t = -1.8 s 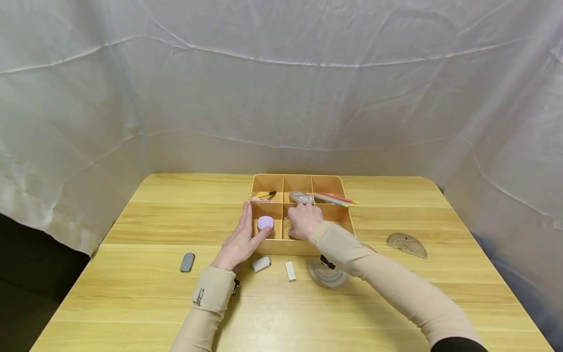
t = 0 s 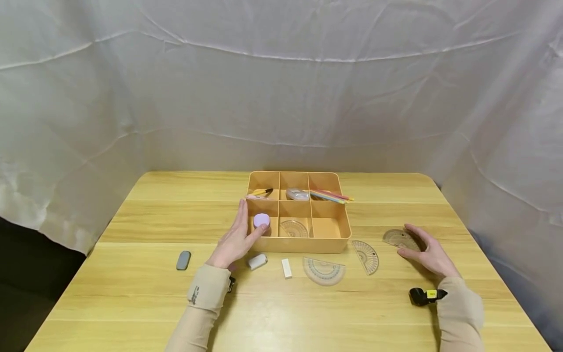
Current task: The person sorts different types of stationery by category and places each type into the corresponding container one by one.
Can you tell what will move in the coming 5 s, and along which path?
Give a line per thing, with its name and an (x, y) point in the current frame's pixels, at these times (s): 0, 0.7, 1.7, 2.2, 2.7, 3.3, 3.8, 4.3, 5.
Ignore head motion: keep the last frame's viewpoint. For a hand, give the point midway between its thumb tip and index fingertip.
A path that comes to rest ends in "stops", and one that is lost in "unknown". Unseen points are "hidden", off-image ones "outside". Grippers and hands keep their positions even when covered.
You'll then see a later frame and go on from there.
smoky gray protractor: (402, 240) (402, 239) (401, 239) (401, 239) (398, 235) (393, 230) (390, 225) (386, 218) (369, 203)
right hand: (403, 236) (403, 236) (403, 235) (402, 236) (399, 231) (397, 228) (394, 224) (390, 217) (371, 203)

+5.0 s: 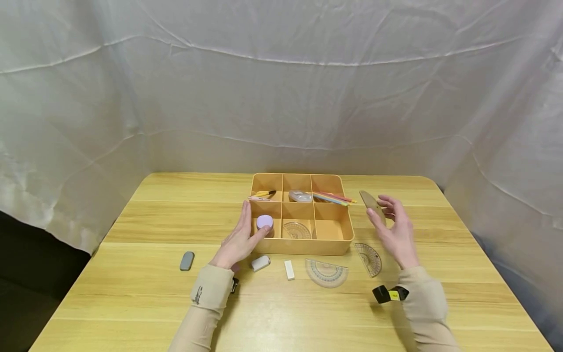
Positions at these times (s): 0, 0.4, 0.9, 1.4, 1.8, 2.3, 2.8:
smoky gray protractor: (372, 204) (351, 202) (326, 202) (306, 203) (299, 210) (298, 213) (295, 222)
right hand: (374, 204) (353, 202) (328, 203) (309, 206) (300, 210) (299, 210) (298, 216)

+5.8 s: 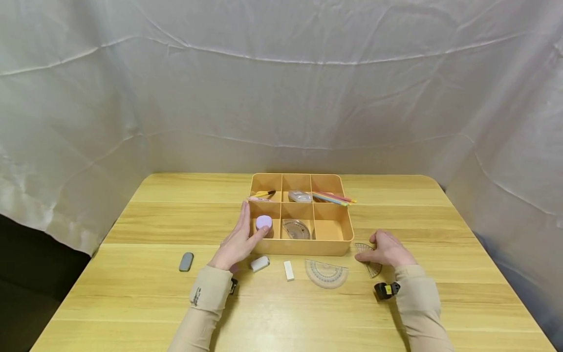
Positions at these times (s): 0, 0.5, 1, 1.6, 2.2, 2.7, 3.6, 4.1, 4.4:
clear protractor with black markings: (369, 258) (369, 259) (370, 259) (369, 257) (369, 254) (369, 248) (339, 220) (314, 208) (304, 206)
right hand: (365, 251) (366, 251) (366, 252) (367, 253) (368, 254) (370, 244) (337, 218) (312, 207) (305, 207)

